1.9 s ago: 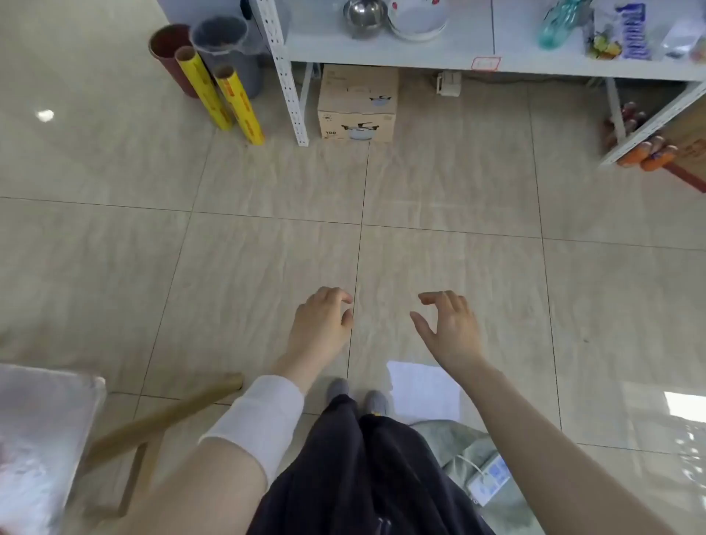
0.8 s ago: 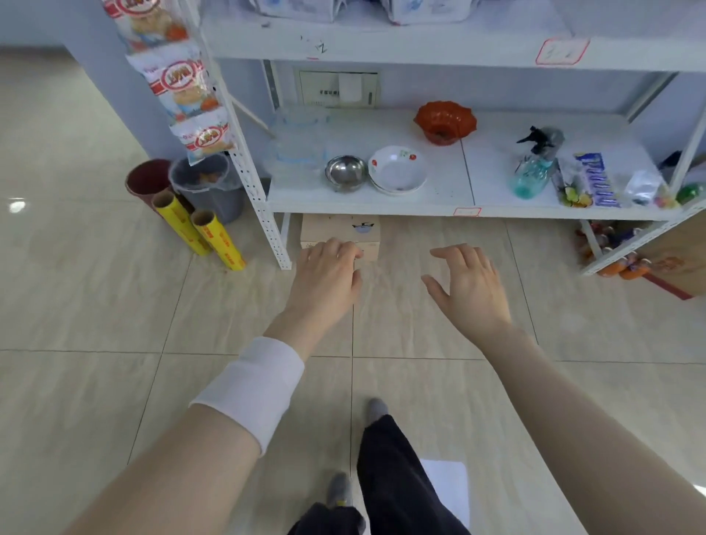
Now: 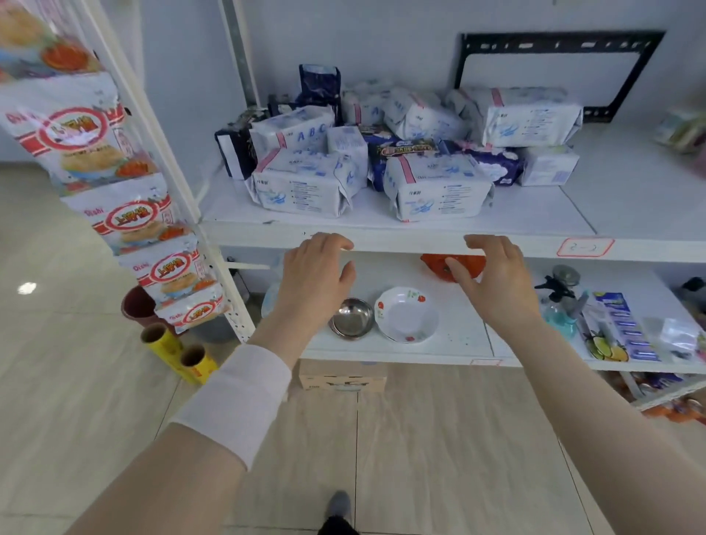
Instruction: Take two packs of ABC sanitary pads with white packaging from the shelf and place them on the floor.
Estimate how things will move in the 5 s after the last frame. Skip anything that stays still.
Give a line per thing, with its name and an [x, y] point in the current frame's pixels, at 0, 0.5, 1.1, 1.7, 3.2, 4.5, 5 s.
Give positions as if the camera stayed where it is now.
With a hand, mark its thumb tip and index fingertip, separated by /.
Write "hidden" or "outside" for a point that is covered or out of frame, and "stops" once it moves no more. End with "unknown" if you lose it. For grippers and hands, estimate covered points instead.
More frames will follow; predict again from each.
white ABC sanitary pad pack: [301, 183] [301, 183] [305, 193] [321, 191] [311, 258] [163, 493] [175, 502]
white ABC sanitary pad pack: [437, 186] [437, 186] [436, 190] [427, 190] [445, 255] [356, 502] [341, 511]
left hand: [348, 259]/[345, 240] [335, 174]/[330, 162] [288, 160]/[278, 181] [312, 147]/[308, 180] [301, 252]/[289, 232] outside/[111, 453] [138, 532]/[127, 470]
right hand: [450, 261]/[468, 241] [459, 171]/[490, 166] [446, 164]/[460, 187] [428, 160]/[442, 196] [460, 245]/[459, 239] outside/[365, 478] outside/[357, 476]

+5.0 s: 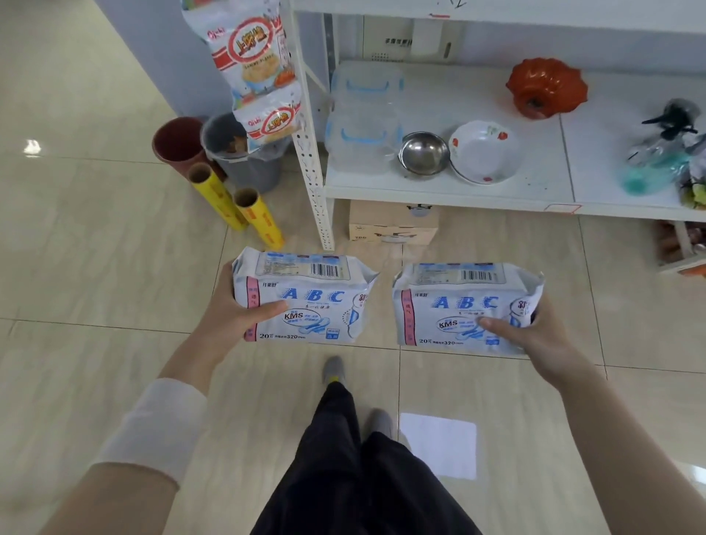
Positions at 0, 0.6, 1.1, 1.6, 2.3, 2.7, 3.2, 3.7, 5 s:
white ABC sanitary pad pack: [302, 297] [306, 250] [350, 257] [351, 275] [348, 267] [346, 264] [346, 259] stops
white ABC sanitary pad pack: [467, 308] [431, 256] [443, 253] [410, 274] [398, 267] [393, 265] [391, 260] stops
left hand: [293, 308]/[262, 261] [292, 254]/[271, 217] [346, 258]/[325, 242] [347, 277]/[337, 264] [344, 272]/[334, 258] [343, 269]/[330, 255] [342, 269]/[332, 251] [344, 262]/[335, 252] [333, 257]/[321, 257]
right hand: [478, 323]/[488, 278] [436, 264]/[452, 249] [451, 260]/[460, 249] [414, 279]/[424, 269] [403, 275]/[406, 261] [397, 276]/[402, 264] [397, 273]/[399, 258] [395, 271]/[402, 255] [409, 262]/[424, 257]

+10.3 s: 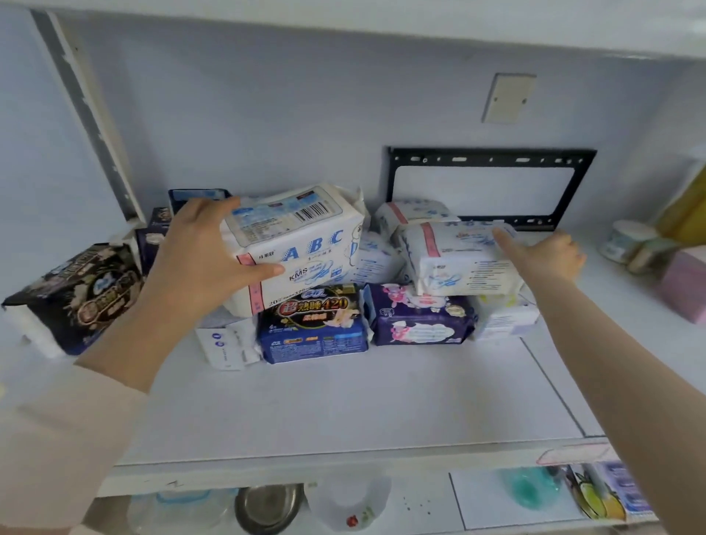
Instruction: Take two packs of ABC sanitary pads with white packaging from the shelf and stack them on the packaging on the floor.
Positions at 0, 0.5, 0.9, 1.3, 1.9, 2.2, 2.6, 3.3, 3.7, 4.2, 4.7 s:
white ABC sanitary pad pack: [293, 247] [333, 248] [335, 255] [268, 302] outside hidden hidden hidden hidden outside outside
white ABC sanitary pad pack: [461, 258] [469, 258] [476, 254] [474, 293] outside outside outside outside outside outside outside
left hand: [280, 270]/[240, 197] [311, 273]/[274, 201] [314, 276]/[275, 199] [255, 317]/[207, 212] outside outside outside outside outside outside outside
right hand: [490, 227]/[540, 248] [482, 241]/[496, 259] [496, 241]/[500, 251] [513, 276]/[509, 289] outside/[450, 475] outside outside outside outside outside outside

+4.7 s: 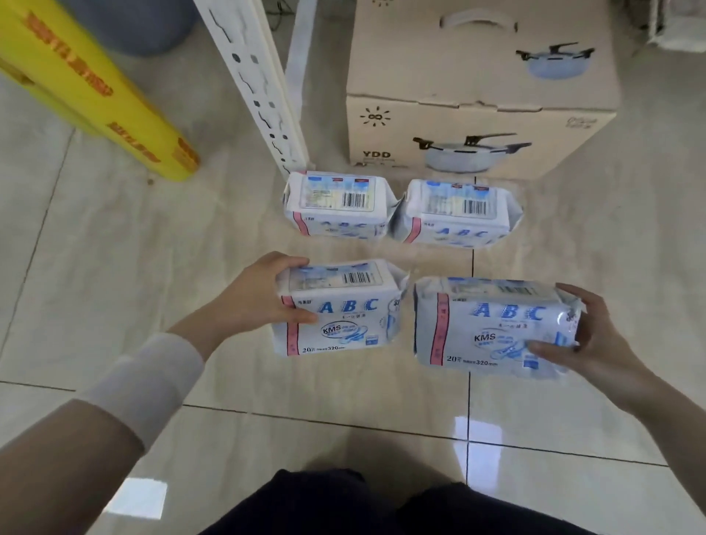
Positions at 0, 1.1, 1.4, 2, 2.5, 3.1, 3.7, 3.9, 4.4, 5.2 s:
white ABC sanitary pad pack: [339, 308] [343, 264] [344, 263] [347, 261] hidden hidden hidden hidden hidden hidden
white ABC sanitary pad pack: [498, 328] [455, 265] [455, 262] [454, 261] [493, 252] [493, 252] [493, 252] [493, 252] hidden hidden
left hand: [313, 319]/[310, 260] [315, 279]/[304, 224] [315, 275]/[304, 222] [322, 273]/[310, 220] [350, 252]/[329, 190] unknown
right hand: [522, 351]/[556, 288] [468, 296]/[509, 256] [467, 293]/[505, 252] [464, 284]/[510, 220] [537, 281]/[592, 224] unknown

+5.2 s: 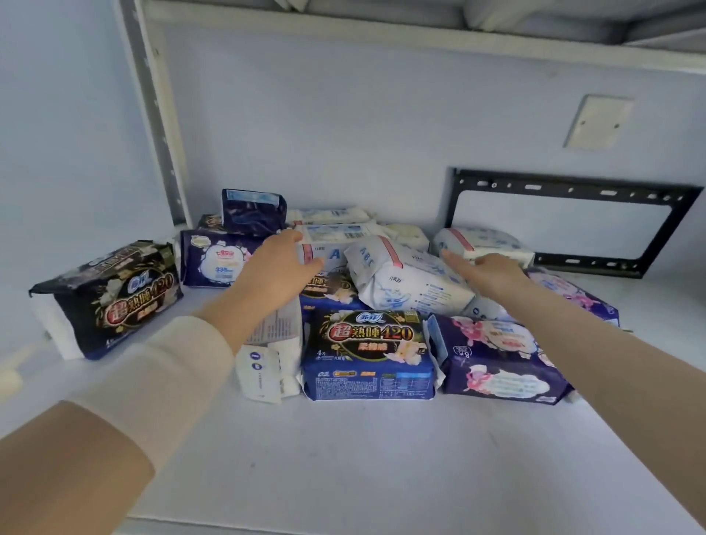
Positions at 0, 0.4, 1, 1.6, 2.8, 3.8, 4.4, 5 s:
white ABC sanitary pad pack: [336, 244] [336, 243] [339, 244] [342, 242] [344, 239] [374, 220] [366, 211] [291, 269]
white ABC sanitary pad pack: [406, 277] [408, 276] [406, 278] [401, 277] [412, 275] [431, 273] [507, 253] outside
left hand: [323, 258]/[304, 230] [322, 257]/[306, 224] [322, 263]/[310, 230] [327, 267]/[311, 225] [336, 264]/[319, 224] [360, 250]/[341, 207] [351, 202]/[309, 154] [170, 279]/[172, 250]
right hand: [443, 248]/[469, 271] [406, 255]/[442, 267] [406, 256]/[428, 279] [406, 270]/[421, 287] [424, 264]/[422, 278] [446, 263]/[451, 239] [570, 263]/[534, 219] unknown

